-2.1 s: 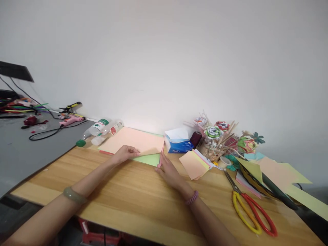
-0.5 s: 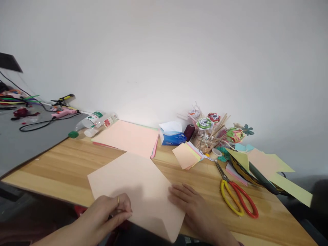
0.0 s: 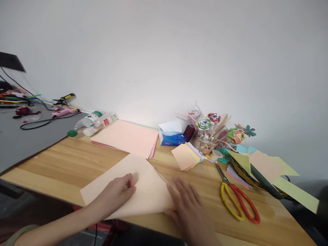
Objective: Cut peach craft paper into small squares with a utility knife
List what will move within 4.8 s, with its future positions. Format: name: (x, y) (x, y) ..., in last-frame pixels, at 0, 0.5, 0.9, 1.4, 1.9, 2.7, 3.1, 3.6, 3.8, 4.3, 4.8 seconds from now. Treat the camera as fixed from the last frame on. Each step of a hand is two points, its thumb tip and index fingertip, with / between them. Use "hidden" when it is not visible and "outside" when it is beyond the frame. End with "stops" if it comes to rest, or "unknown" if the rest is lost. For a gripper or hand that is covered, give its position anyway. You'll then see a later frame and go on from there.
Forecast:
large peach paper sheet: (135, 191) (134, 195) (131, 195) (132, 192) (132, 192) (133, 192) (131, 193) (141, 188) (143, 189) stops
left hand: (134, 186)/(130, 190) (140, 178)/(149, 166) (137, 178)/(145, 170) (136, 177)/(144, 170) (135, 177)/(144, 172) (136, 177)/(146, 170) (134, 178)/(145, 172) (129, 192)/(143, 172) (132, 187)/(142, 175) stops
right hand: (168, 209)/(167, 184) (153, 209)/(150, 187) (150, 207)/(147, 185) (150, 210)/(147, 183) (149, 210)/(148, 183) (149, 211)/(148, 182) (147, 212)/(148, 186) (151, 220)/(153, 188) (164, 218)/(162, 195) (182, 230)/(181, 207) (174, 245)/(186, 202)

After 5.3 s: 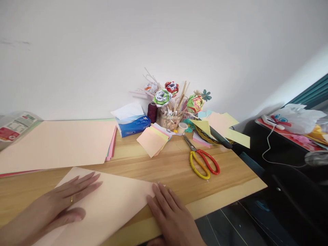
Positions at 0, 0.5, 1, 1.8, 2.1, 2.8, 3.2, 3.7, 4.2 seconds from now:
large peach paper sheet: (104, 207) (104, 207) (103, 208) (104, 207) (103, 207) (94, 216) (95, 213) (96, 207) (99, 204)
right hand: outside/(148, 197) outside/(149, 198) (145, 245)/(151, 198) (155, 244)/(162, 194) (155, 240)/(161, 194) (169, 209)/(162, 191) (166, 205)/(164, 179) (166, 198)/(165, 173) (163, 181)/(164, 160)

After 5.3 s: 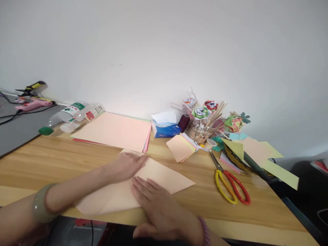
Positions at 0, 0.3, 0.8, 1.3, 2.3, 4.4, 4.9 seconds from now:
large peach paper sheet: (133, 186) (135, 187) (136, 187) (135, 187) (133, 182) (148, 188) (159, 205)
left hand: (142, 165)/(147, 158) (142, 170)/(147, 163) (140, 166)/(148, 160) (142, 166)/(148, 159) (180, 229)/(172, 193) (69, 190)/(90, 185) (115, 197)/(128, 192)
right hand: (131, 241)/(132, 187) (171, 210)/(170, 176) (143, 228)/(145, 185) outside/(81, 245) (190, 194)/(185, 178) (215, 168)/(209, 163) (193, 204)/(179, 194)

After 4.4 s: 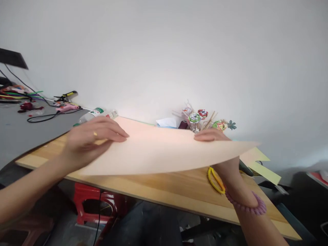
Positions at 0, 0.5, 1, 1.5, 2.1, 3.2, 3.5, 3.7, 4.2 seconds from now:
large peach paper sheet: (156, 150) (160, 185) (152, 198) (145, 202) (161, 182) (162, 167) stops
left hand: (121, 142)/(125, 147) (127, 175)/(137, 174) (144, 181)/(156, 173) (137, 182)/(150, 176) (143, 173)/(152, 173) (137, 168)/(133, 172) (138, 167)/(132, 171) stops
right hand: (195, 144)/(192, 142) (186, 188)/(176, 180) (157, 186)/(154, 169) (183, 174)/(181, 162) (181, 223)/(174, 185) (179, 176)/(183, 186) stops

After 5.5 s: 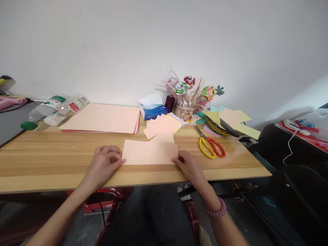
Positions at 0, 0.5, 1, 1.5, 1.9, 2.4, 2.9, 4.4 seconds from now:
left hand: (125, 159)/(120, 162) (124, 158)/(120, 151) (130, 165)/(143, 163) (128, 168)/(142, 162) (126, 169)/(142, 163) (130, 159)/(142, 159) (140, 156)/(149, 147) (135, 161)/(147, 161)
right hand: (174, 158)/(180, 163) (174, 157)/(178, 161) (159, 173)/(161, 157) (142, 193)/(148, 163) (141, 194)/(147, 162) (142, 194)/(146, 161) (144, 190)/(147, 159) (148, 182)/(148, 157)

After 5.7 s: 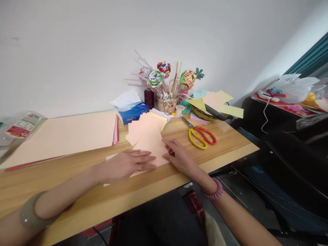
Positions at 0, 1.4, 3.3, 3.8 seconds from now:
large peach paper sheet: (146, 150) (143, 156) hidden hidden
small peach paper square: (136, 135) (136, 135) (136, 135) (143, 153)
right hand: (165, 155)/(160, 140) (162, 189)/(163, 161) (188, 157)/(182, 150) (143, 160)/(138, 144)

